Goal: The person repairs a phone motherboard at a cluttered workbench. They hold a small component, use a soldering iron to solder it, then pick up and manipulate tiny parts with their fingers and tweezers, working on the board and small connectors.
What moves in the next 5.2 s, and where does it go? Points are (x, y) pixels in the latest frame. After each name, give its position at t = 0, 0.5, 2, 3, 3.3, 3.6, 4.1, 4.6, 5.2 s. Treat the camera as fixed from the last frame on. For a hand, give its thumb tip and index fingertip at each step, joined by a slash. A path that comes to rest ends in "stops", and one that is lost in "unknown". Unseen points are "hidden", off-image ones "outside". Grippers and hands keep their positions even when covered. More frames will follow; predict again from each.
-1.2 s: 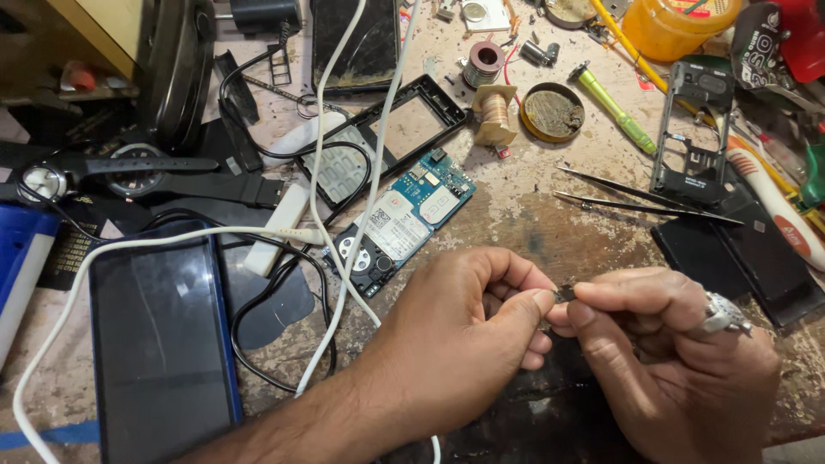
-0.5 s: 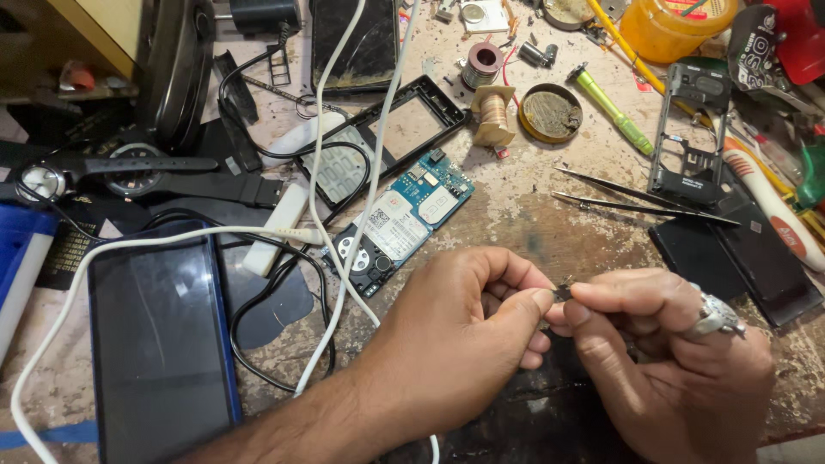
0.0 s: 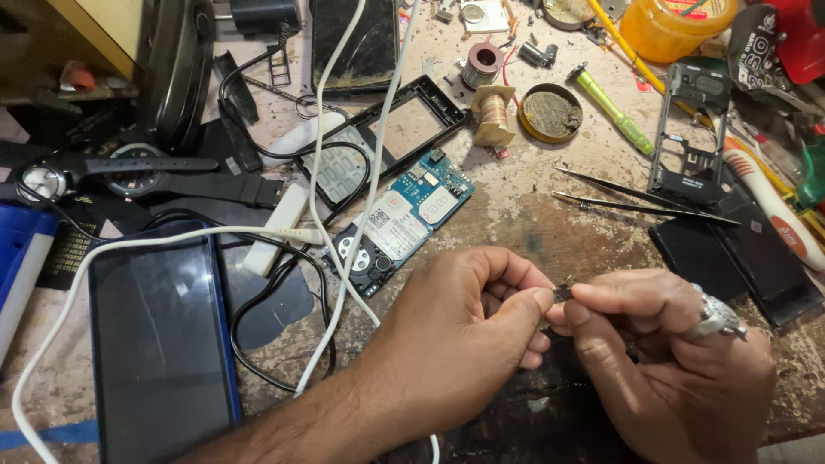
small metal razor blade piece: (565, 293) (566, 293) (559, 294) (564, 293) (564, 291) (558, 294) (558, 275) (564, 280) (564, 280)
tiny component with thin wire leads: (556, 293) (555, 291) (553, 290) (554, 287) (553, 287) (550, 287) (542, 279) (555, 292) (550, 295)
left hand: (539, 296)/(548, 305) (541, 296)/(549, 304) (545, 290)/(548, 302) (545, 289)/(547, 302) (544, 291)/(546, 302) (543, 290)/(547, 303) (538, 280)/(540, 289) (541, 294)/(537, 294) (523, 294)/(524, 294)
right hand: (576, 312)/(586, 295) (574, 312)/(586, 296) (572, 309)/(582, 299) (582, 312)/(591, 295) (576, 312)/(587, 294) (572, 311)/(581, 299) (578, 296)/(586, 277) (592, 316)/(597, 231) (588, 310)/(599, 229)

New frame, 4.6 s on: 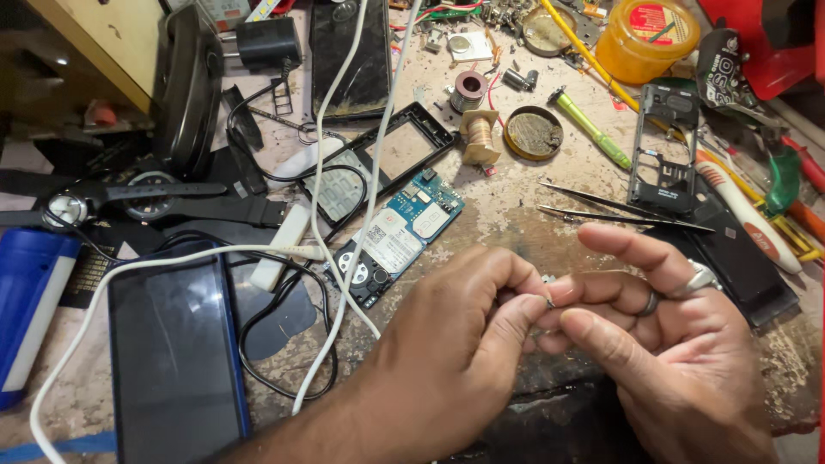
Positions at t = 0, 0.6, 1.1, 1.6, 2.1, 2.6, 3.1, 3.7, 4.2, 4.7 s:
tiny component with thin wire leads: (548, 300) (542, 303) (543, 310) (544, 306) (547, 308) (563, 309) (574, 331) (571, 327) (570, 337) (569, 324)
left hand: (533, 302)/(529, 302) (517, 302)/(517, 303) (521, 315)/(522, 303) (515, 311)/(519, 307) (525, 310)/(527, 302) (566, 328)/(564, 297) (567, 335)/(566, 304) (566, 348)/(558, 317) (558, 334)/(558, 293) (559, 345)/(557, 308)
right hand: (585, 323)/(586, 241) (581, 318)/(589, 239) (567, 325)/(585, 237) (584, 315)/(603, 234) (575, 321)/(589, 238) (594, 310)/(603, 231) (615, 331)/(606, 226) (594, 331)/(615, 239) (626, 337)/(616, 253) (598, 322)/(620, 239)

